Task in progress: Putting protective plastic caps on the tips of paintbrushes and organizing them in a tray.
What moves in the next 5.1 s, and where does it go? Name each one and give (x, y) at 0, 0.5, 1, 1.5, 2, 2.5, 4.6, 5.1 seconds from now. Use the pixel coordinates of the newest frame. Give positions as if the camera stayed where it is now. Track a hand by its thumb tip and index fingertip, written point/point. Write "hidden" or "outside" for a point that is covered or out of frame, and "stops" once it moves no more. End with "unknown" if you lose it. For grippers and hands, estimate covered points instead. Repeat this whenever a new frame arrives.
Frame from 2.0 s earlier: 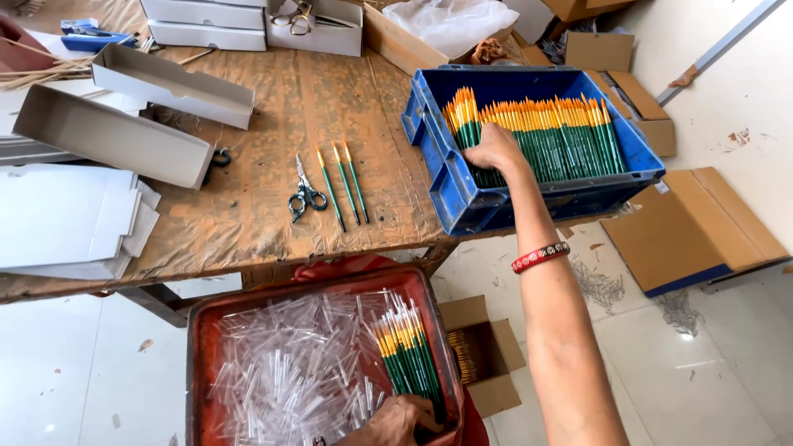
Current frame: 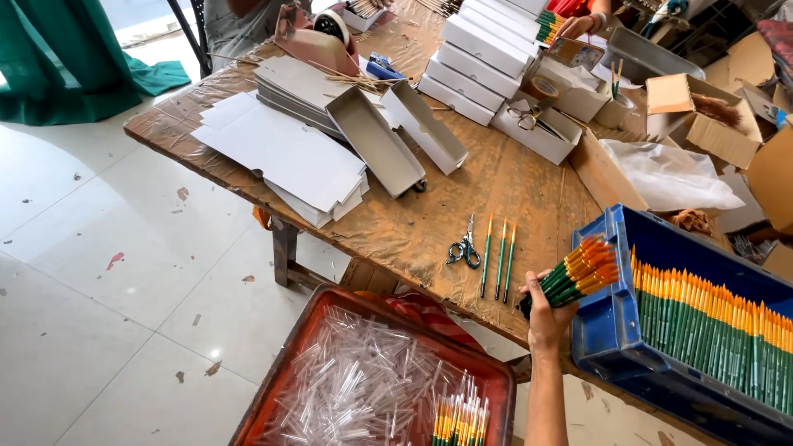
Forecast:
bunch of green paintbrushes: (570, 280) (569, 292) (567, 309) (468, 430) (454, 431) (452, 422) hidden (462, 423)
right hand: (534, 274)/(543, 277) (524, 282)/(535, 283) (517, 317)/(526, 319) outside outside/(419, 434) outside/(424, 417) unknown

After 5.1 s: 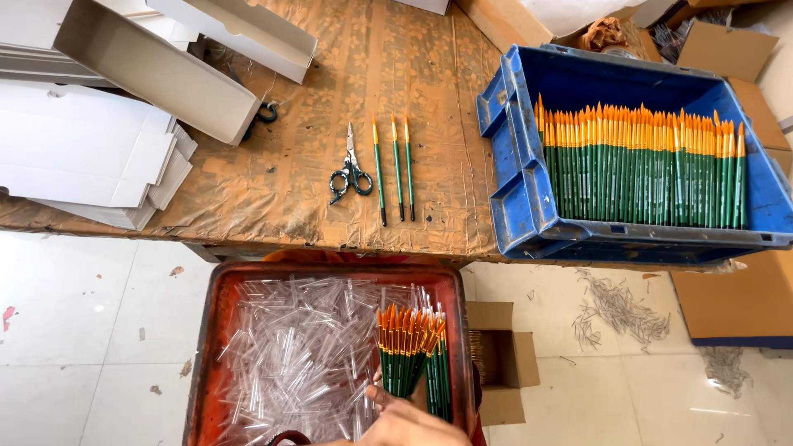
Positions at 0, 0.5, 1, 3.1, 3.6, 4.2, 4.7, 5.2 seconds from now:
bunch of green paintbrushes: (404, 353) (408, 364) (426, 346) (414, 347) (424, 342) (427, 349) (423, 358) (412, 359)
single green paintbrush: (424, 394) (384, 397) (395, 356) hidden (437, 411) (367, 357) (390, 358) hidden
single green paintbrush: hidden hidden hidden hidden (377, 381) (372, 346) (395, 346) hidden
right hand: (410, 409)/(400, 400) (374, 393)/(379, 386) (383, 383)/(403, 360) (372, 367)/(383, 367) (388, 365)/(392, 362) (395, 371)/(397, 374) (383, 385)/(390, 369) (374, 401)/(383, 376)

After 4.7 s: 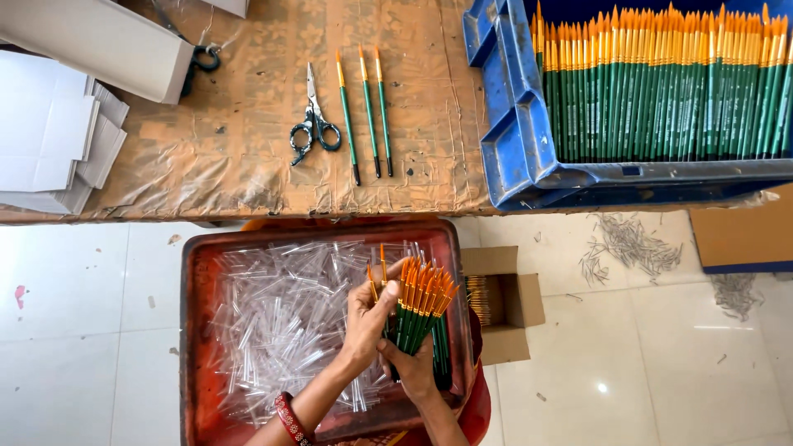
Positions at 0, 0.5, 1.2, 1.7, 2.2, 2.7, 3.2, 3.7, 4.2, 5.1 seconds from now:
bunch of green paintbrushes: (419, 312) (407, 314) (430, 315) (471, 323) (430, 297) (463, 288) (464, 304) (469, 310) (458, 308) (491, 330)
single green paintbrush: hidden hidden hidden (458, 291) (414, 279) (443, 273) (449, 281) (458, 285) (445, 279) (459, 304)
left hand: (396, 285)/(404, 265) (426, 317)/(416, 303) (422, 322)/(430, 297) (396, 284)/(436, 291) (367, 282)/(371, 278) (380, 296)/(377, 301) (376, 292)/(376, 295) (328, 225)/(327, 204) (369, 287)/(379, 271) (374, 304)/(373, 312)
right hand: (379, 341)/(386, 324) (370, 358)/(378, 332) (392, 345)/(396, 329) (425, 307)/(432, 305) (399, 311)/(396, 303) (427, 293)/(427, 291) (429, 305)/(426, 311) (430, 296)/(442, 281) (423, 300)/(436, 293) (451, 330)/(461, 314)

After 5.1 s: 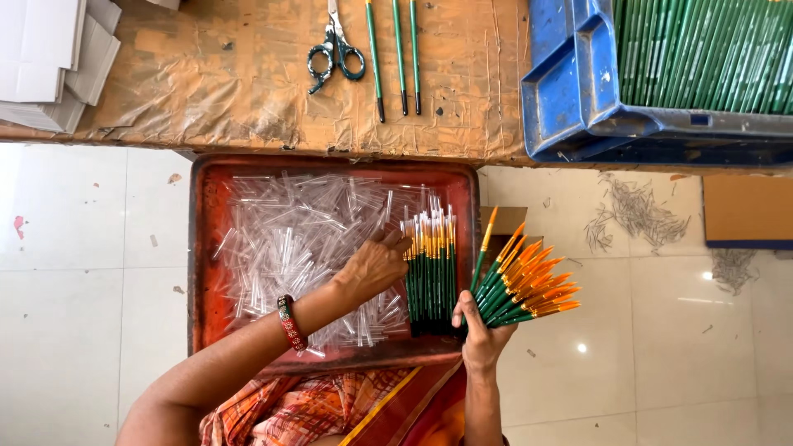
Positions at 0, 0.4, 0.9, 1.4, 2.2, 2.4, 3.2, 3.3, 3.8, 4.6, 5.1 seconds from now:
bunch of green paintbrushes: (509, 295) (487, 289) (489, 304) (480, 281) (499, 300) (483, 284) (516, 302) (514, 307) (504, 310) (505, 296) (475, 292)
single green paintbrush: (478, 266) (442, 277) (437, 285) hidden hidden hidden hidden hidden hidden hidden hidden
clear plastic brush cap: hidden hidden hidden hidden (433, 196) (438, 217) hidden hidden hidden hidden hidden
clear plastic brush cap: hidden hidden hidden hidden hidden hidden hidden hidden hidden (435, 210) (438, 231)
left hand: (387, 259)/(385, 267) (412, 228)/(423, 222) (408, 176)/(424, 174) (417, 227)/(415, 210) (425, 199)/(442, 201) (437, 219)/(448, 217) (446, 257)/(460, 249) (448, 262)/(459, 257) (449, 268)/(448, 256) (428, 204)/(444, 205) (442, 235)/(437, 236)
right hand: (468, 292)/(478, 276) (438, 297)/(447, 283) (436, 310)/(441, 296) (451, 282)/(458, 276) (446, 305)/(450, 295) (445, 287)/(456, 275) (453, 301)/(470, 283) (448, 305)/(466, 285) (450, 306)/(461, 290) (451, 300)/(453, 290) (441, 289)/(450, 279)

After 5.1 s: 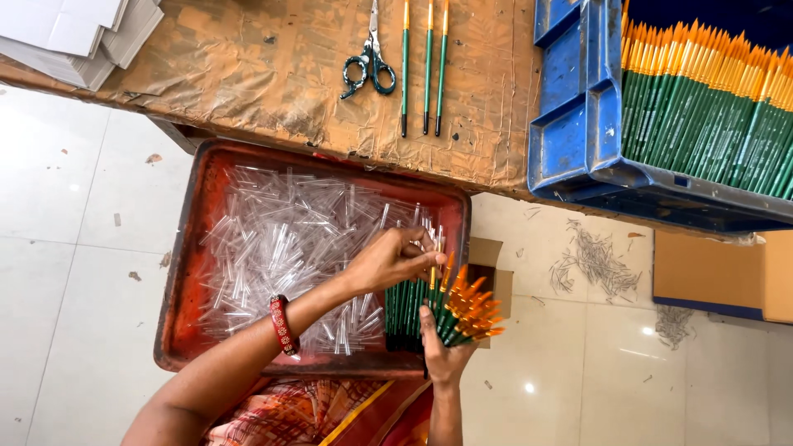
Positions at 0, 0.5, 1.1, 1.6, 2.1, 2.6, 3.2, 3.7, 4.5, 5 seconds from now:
bunch of green paintbrushes: (461, 315) (449, 295) (423, 276) (433, 275) (443, 275) (488, 325) (461, 317) (478, 306) (430, 311) (444, 294)
clear plastic brush cap: hidden hidden hidden hidden hidden (452, 253) (435, 257) hidden hidden hidden
left hand: (441, 255)/(433, 257) (377, 265)/(372, 254) (383, 274)/(371, 263) (375, 285)/(377, 274) (383, 287)/(379, 279) (438, 248)/(448, 247) (436, 264)/(424, 255) (421, 267)/(421, 262) (411, 263)/(399, 256) (357, 270)/(350, 271)
right hand: (429, 307)/(438, 299) (417, 300)/(418, 300) (398, 292)/(396, 279) unknown

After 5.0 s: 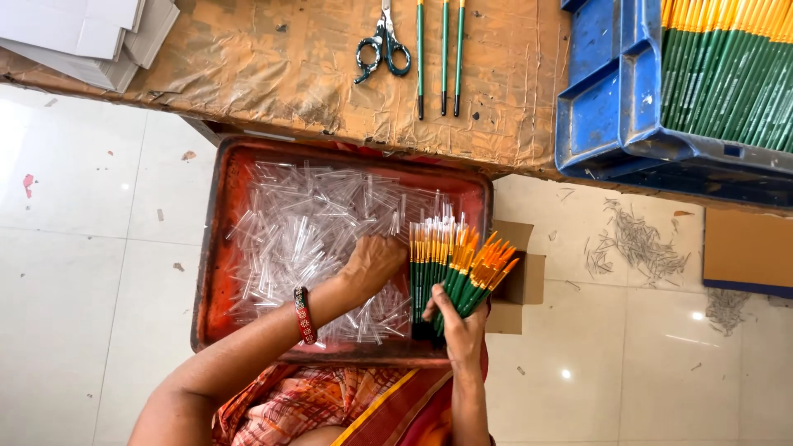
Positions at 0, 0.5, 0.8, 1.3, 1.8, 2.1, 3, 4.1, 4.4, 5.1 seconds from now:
bunch of green paintbrushes: (473, 282) (493, 294) (496, 311) (486, 283) (501, 297) (506, 298) (499, 300) (457, 278) (468, 276) (487, 284)
clear plastic brush cap: hidden hidden hidden hidden (461, 224) (466, 229) (464, 248) hidden hidden hidden
left hand: (385, 260)/(378, 260) (441, 244)/(444, 232) (444, 211)/(459, 214) (437, 238)/(434, 230) (455, 226)/(467, 225) (460, 233)/(468, 231) (470, 257)/(459, 263) (390, 248)/(392, 235) (404, 272)/(400, 243) (400, 248)/(397, 254)
right hand: (439, 289)/(435, 291) (451, 299)/(453, 292) (446, 310)/(449, 305) (461, 284)/(470, 289) (460, 301)/(460, 296) (466, 297)/(462, 288) (453, 295)/(462, 296) (430, 287)/(426, 286) (441, 283)/(438, 281) (447, 290)/(449, 293)

